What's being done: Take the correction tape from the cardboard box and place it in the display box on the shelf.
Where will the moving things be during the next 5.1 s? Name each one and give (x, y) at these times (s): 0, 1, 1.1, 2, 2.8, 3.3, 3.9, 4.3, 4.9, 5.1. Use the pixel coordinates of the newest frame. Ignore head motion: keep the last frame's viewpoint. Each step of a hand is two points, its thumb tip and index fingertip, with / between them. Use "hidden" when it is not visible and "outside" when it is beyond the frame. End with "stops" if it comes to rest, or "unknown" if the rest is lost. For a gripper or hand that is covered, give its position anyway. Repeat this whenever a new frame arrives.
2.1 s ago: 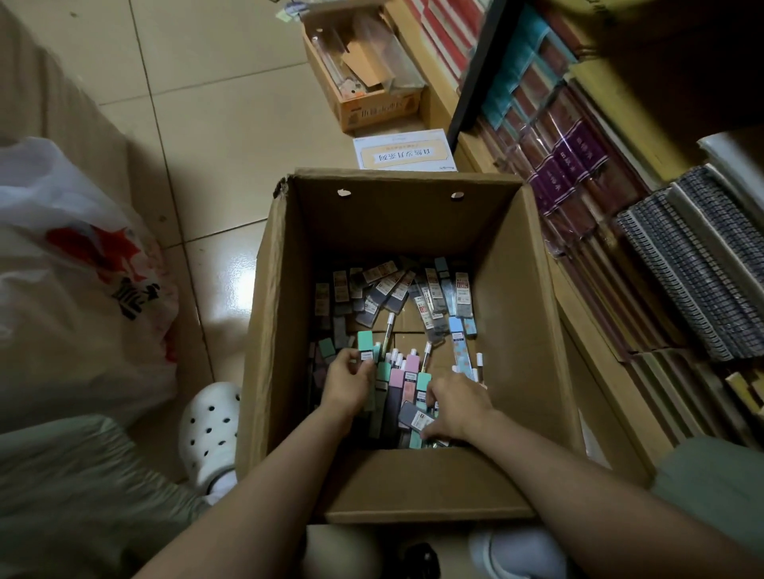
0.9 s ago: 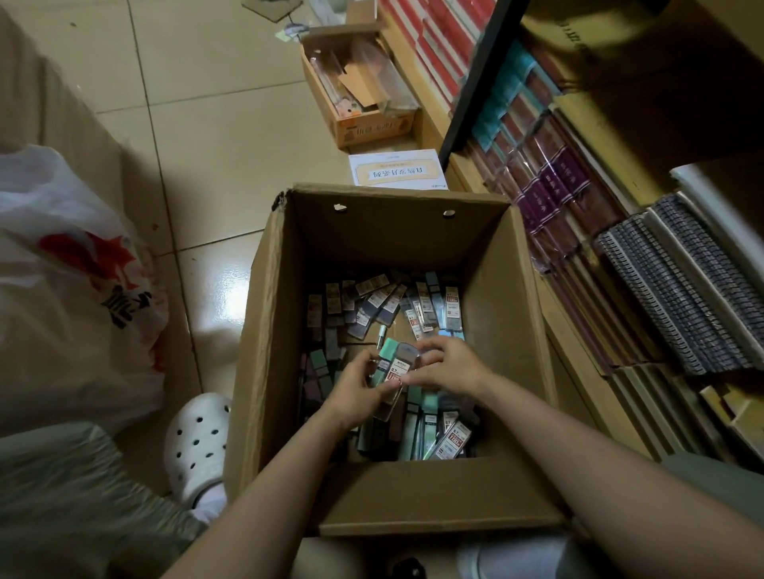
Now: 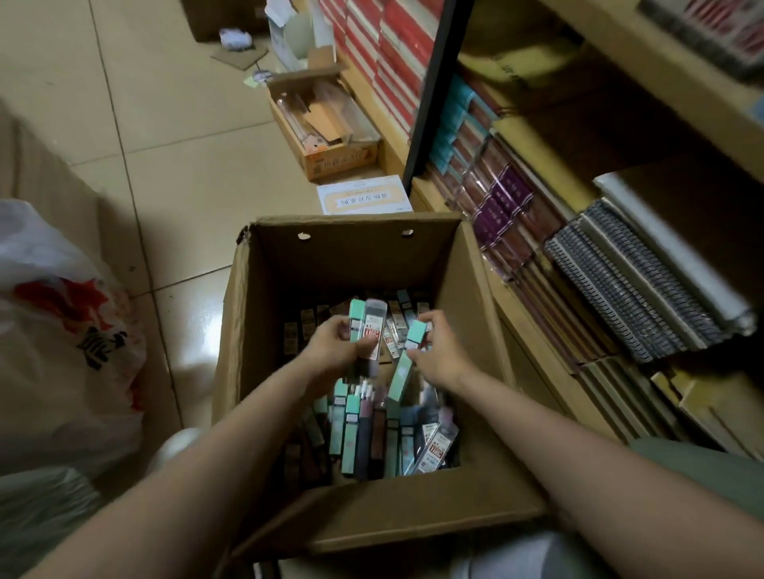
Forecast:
green-capped slim case: (406, 362) hidden hidden outside outside stops
grey case with red and white label: (371, 334) outside outside (697, 72) (746, 44) outside outside outside outside outside
green-capped slim case: (356, 332) outside outside (699, 22) outside outside outside outside outside outside
left hand: (376, 338)/(367, 327) outside outside (730, 42)/(715, 22) outside outside outside (629, 15)/outside outside outside

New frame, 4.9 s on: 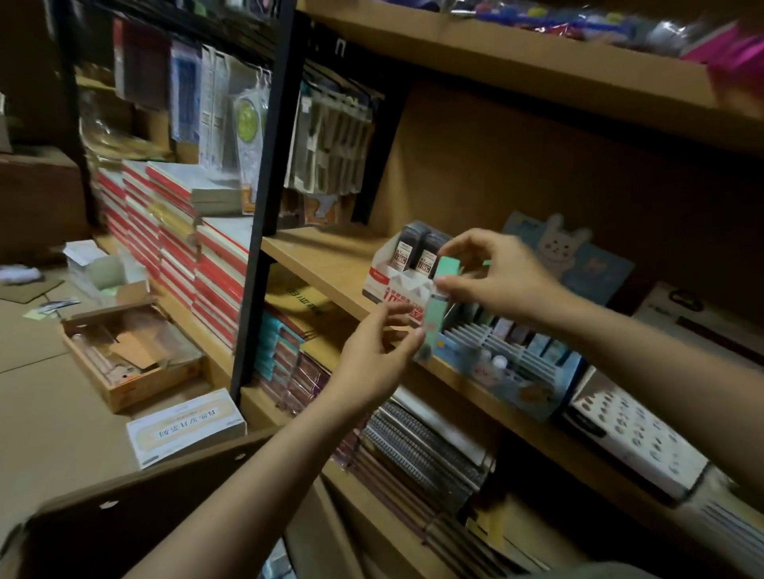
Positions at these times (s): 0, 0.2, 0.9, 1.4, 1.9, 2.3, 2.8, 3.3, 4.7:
green-capped slim case: (437, 306) (515, 269) (495, 291) (496, 295) (503, 296) stops
left hand: (422, 330)/(417, 301) (455, 392)/(451, 328) (449, 382)/(449, 326) (446, 390)/(449, 327) (380, 426)/(380, 391) outside outside outside outside
right hand: (432, 280)/(437, 254) (520, 246)/(533, 221) (496, 273)/(506, 257) (500, 282)/(508, 264) (400, 363)/(392, 326) outside outside outside outside

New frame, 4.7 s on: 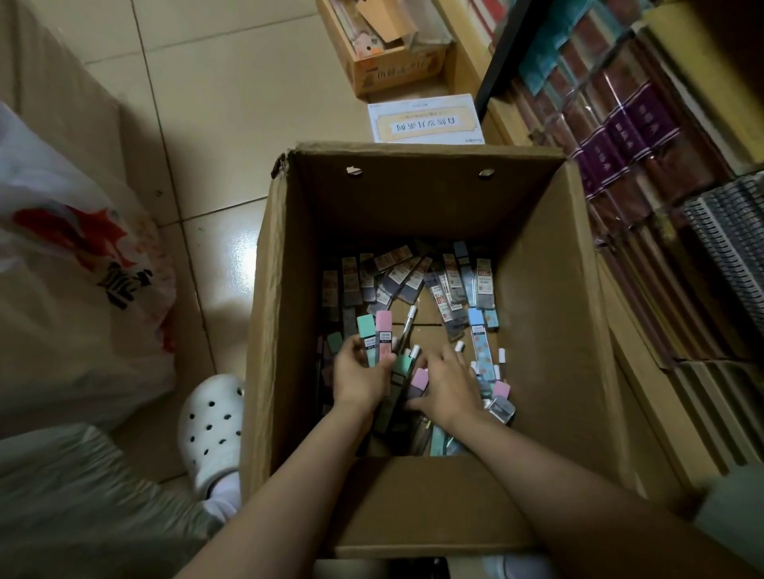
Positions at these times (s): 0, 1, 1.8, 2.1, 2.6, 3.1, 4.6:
pink-capped slim case: (415, 392) outside hidden hidden hidden hidden hidden
pink-capped slim case: (384, 340) (732, 63) hidden hidden hidden hidden hidden
green-capped slim case: (369, 343) (616, 77) hidden hidden outside outside outside
left hand: (391, 350)/(379, 336) (632, 123)/(625, 119) unknown
right hand: (405, 399)/(419, 360) outside unknown

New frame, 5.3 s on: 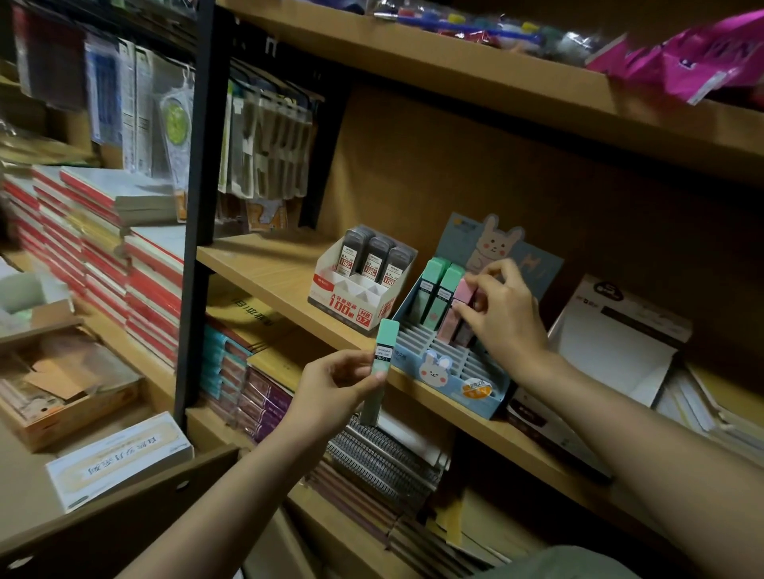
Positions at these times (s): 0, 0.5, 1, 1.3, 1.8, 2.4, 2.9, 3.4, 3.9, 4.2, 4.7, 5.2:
green-capped slim case: (380, 370) (395, 363) (441, 282) (424, 287) (422, 293) (427, 278) stops
left hand: (382, 374)/(382, 357) (397, 366)/(396, 348) (412, 385)/(409, 329) (406, 381)/(402, 328) (407, 383)/(405, 329) (318, 472)/(327, 445) outside outside outside outside outside outside
right hand: (455, 305)/(468, 278) (399, 327)/(402, 306) (445, 255)/(459, 249) (432, 262)/(445, 260) (428, 277)/(440, 270) (354, 403)/(349, 402) outside outside outside outside outside outside

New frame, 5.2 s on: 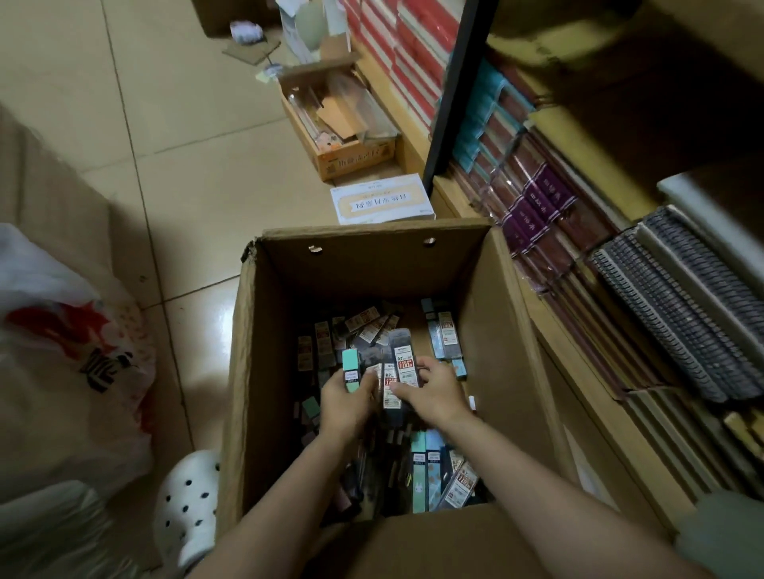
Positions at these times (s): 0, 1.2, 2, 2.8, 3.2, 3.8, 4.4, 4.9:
green-capped slim case: (352, 377) outside outside outside hidden outside outside outside
grey case with red and white label: (406, 364) hidden outside outside hidden hidden hidden hidden
grey case with red and white label: (390, 382) outside outside outside outside outside outside outside
left hand: (371, 369)/(374, 371) outside outside outside outside outside outside outside

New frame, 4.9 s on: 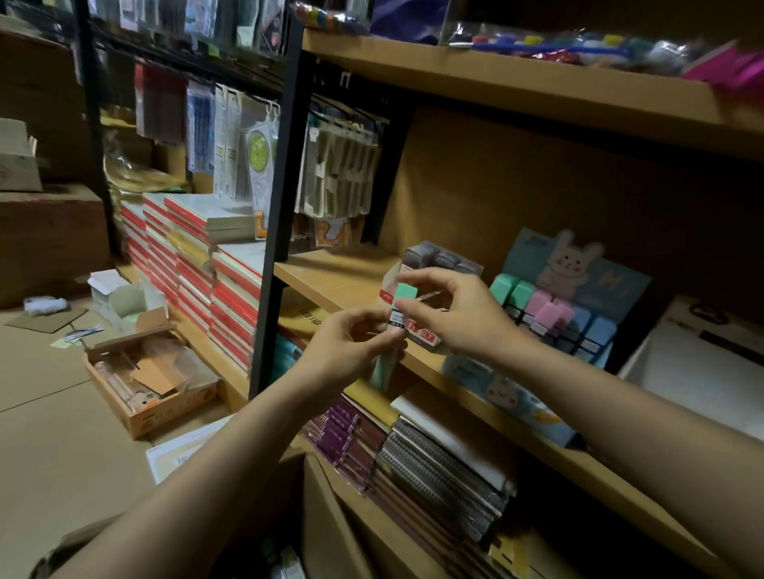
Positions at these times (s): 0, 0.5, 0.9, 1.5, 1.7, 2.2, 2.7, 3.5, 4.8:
green-capped slim case: (395, 328) (550, 302) (520, 316) (511, 319) (516, 317) (516, 317) (516, 317) hidden hidden
left hand: (397, 331)/(406, 315) (476, 415)/(474, 354) (476, 407)/(468, 348) (474, 408)/(468, 348) (474, 411)/(468, 347) (473, 418)/(468, 350) (409, 442)/(415, 412) outside outside
right hand: (399, 300)/(396, 278) (543, 274)/(555, 256) (516, 292)/(530, 280) (509, 306)/(526, 295) (529, 294)/(541, 259) (534, 319)/(542, 292) (459, 374)/(452, 357) outside outside/(274, 560)

